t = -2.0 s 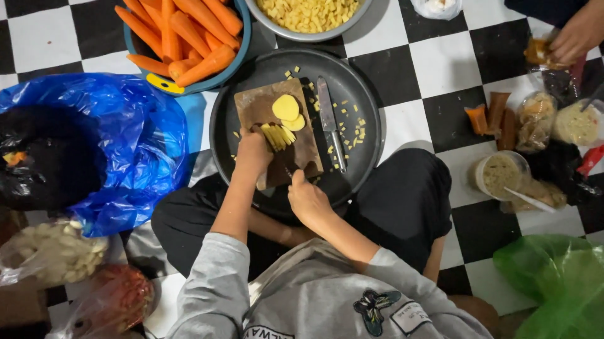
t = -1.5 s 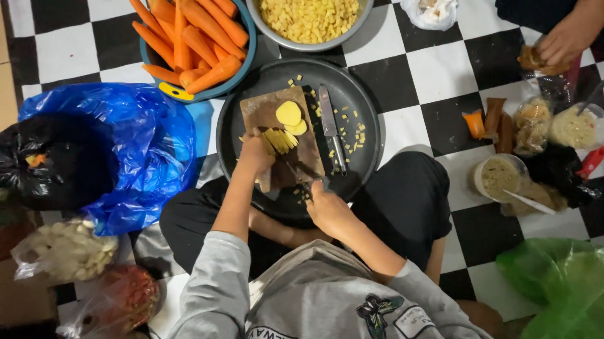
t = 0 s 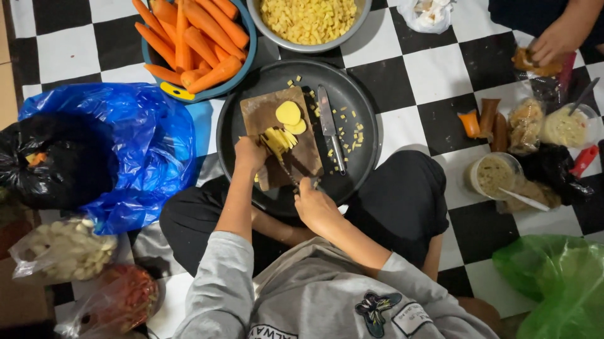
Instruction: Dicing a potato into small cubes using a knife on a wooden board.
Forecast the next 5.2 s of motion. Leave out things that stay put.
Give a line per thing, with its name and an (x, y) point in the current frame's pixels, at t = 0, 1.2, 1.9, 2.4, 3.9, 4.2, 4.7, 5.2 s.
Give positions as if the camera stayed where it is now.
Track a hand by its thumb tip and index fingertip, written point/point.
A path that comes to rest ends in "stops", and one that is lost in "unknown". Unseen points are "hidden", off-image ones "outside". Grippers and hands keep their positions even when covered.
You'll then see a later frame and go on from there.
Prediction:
dark-handled kitchen knife: (289, 174) (293, 181) (447, 182) (504, 175) (318, 161) (318, 160) (310, 167) (289, 174)
bunch of cut potato strips: (278, 141) (270, 143) (261, 146) (264, 146) (260, 138) (257, 139) stops
left hand: (264, 147)/(263, 148) (255, 151)/(252, 150) (249, 150)/(243, 143) (249, 151)/(247, 146) (273, 142)/(231, 125) (268, 141)/(232, 121) (266, 160)/(253, 119) (266, 155)/(243, 142)
right hand: (299, 195)/(307, 189) (299, 201)/(305, 196) (457, 174)/(444, 191) (514, 171)/(497, 178) (316, 166)/(319, 168) (314, 167)/(319, 168) (304, 177)/(310, 176) (292, 192)/(300, 188)

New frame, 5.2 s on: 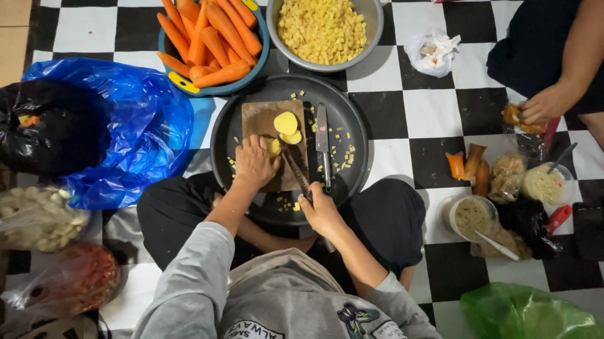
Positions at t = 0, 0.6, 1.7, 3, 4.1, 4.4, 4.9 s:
dark-handled kitchen knife: (301, 181) (398, 201) (305, 184) (302, 182) (302, 180) (302, 179) (302, 186)
bunch of cut potato strips: (273, 147) (278, 152) (275, 158) stops
right hand: (302, 199)/(309, 196) (401, 194)/(398, 195) (309, 206)/(319, 202) (305, 205)/(315, 202) (304, 203)/(314, 196) (306, 202)/(315, 194) (306, 208)/(316, 206)

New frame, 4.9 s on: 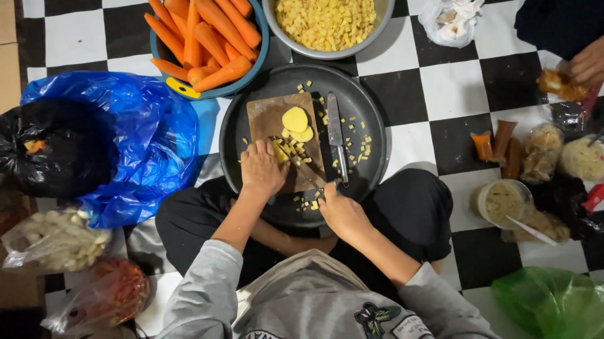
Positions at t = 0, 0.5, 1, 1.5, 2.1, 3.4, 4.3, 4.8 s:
dark-handled kitchen knife: (314, 179) (304, 171) (317, 184) (310, 178) (311, 182) (297, 175) (306, 179) (309, 184)
left hand: (290, 164)/(265, 138) (285, 163)/(266, 143) (286, 163)/(264, 140) (284, 165)/(263, 145) (279, 163)/(262, 146) (277, 165)/(259, 147) (271, 160)/(261, 149) (271, 166)/(258, 156)
right hand: (321, 202)/(331, 198) (313, 194)/(321, 188) (326, 203)/(337, 195) (315, 200)/(324, 196) (320, 202)/(329, 191) (308, 196)/(316, 188) (316, 202)/(320, 199) (321, 207)/(324, 199)

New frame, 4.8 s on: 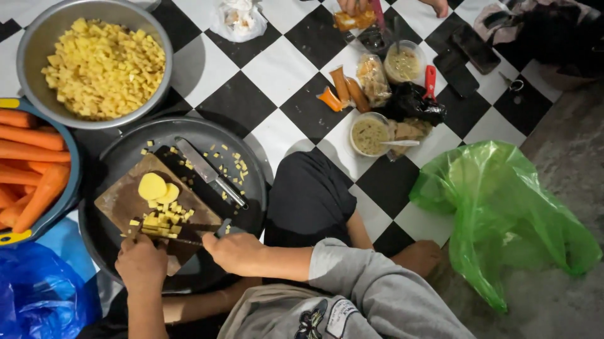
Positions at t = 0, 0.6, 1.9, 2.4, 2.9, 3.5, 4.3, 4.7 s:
dark-handled kitchen knife: (192, 242) (189, 239) (184, 250) (198, 246) (183, 250) (184, 245) (183, 245) (193, 251)
left hand: (161, 244)/(142, 244) (161, 246)/(141, 241) (140, 247)/(136, 247) (142, 249)/(136, 245) (144, 251)/(143, 249) (145, 252)/(138, 247) (145, 250)/(131, 243) (150, 252)/(135, 242)
right hand: (217, 253)/(217, 243) (212, 245)/(213, 247) (206, 260)/(211, 248) (219, 259)/(224, 246) (202, 263)/(206, 249) (208, 257)/(213, 252) (207, 251)/(212, 252) (214, 257)/(217, 249)

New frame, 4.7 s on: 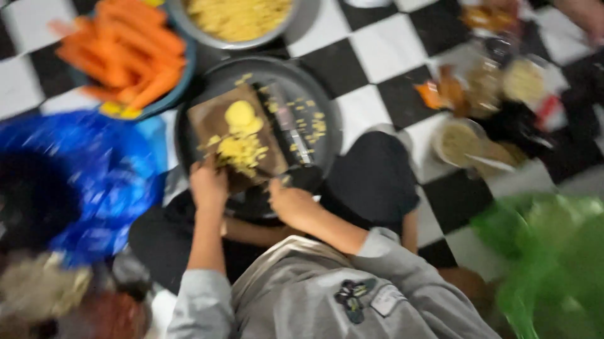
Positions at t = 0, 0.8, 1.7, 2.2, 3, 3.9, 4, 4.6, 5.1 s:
dark-handled kitchen knife: (260, 184) (257, 184) (266, 188) (263, 186) (261, 188) (263, 183) (262, 182) (258, 163) (261, 168)
stack of round potato slices: (243, 118) (243, 118) (243, 118) (243, 118) (243, 118) (243, 118) (243, 117) (186, 110) (218, 165)
left hand: (224, 168)/(215, 154) (228, 171)/(225, 164) (217, 165)/(222, 169) (224, 171)/(226, 170) (226, 174)/(227, 171) (223, 135)/(221, 131) (249, 134)/(238, 115) (180, 112)/(172, 99) (211, 165)/(208, 151)
right hand: (276, 196)/(279, 191) (270, 201)/(277, 193) (277, 201)/(286, 196) (273, 205)/(283, 199) (272, 205)/(282, 198) (266, 195)/(274, 185) (268, 196)/(276, 185) (260, 182)/(273, 168) (269, 188)/(279, 178)

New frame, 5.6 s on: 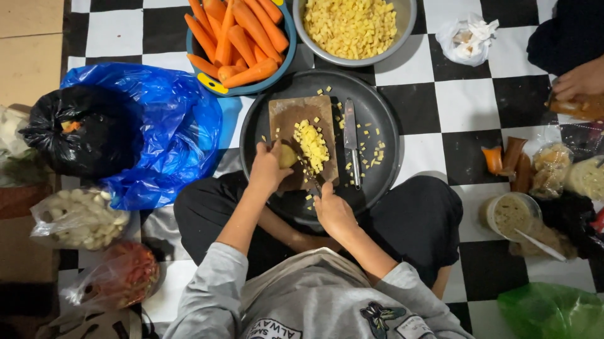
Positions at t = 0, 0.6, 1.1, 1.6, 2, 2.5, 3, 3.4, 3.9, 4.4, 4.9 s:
left hand: (291, 172)/(277, 142) (290, 169)/(278, 144) (290, 167)/(277, 142) (290, 171)/(275, 144) (290, 169)/(275, 143) (288, 170)/(272, 146) (288, 169)/(273, 146) (284, 171)/(272, 148) (282, 167)/(271, 146) stops
right hand: (317, 197)/(327, 190) (322, 204)/(332, 200) (319, 199)/(328, 190) (319, 204)/(328, 201) (321, 203)/(329, 197) (319, 202)/(326, 200) (325, 211)/(334, 204) (314, 203)/(323, 199) (321, 213)/(330, 209) (310, 202)/(318, 201) (321, 211)/(329, 205)

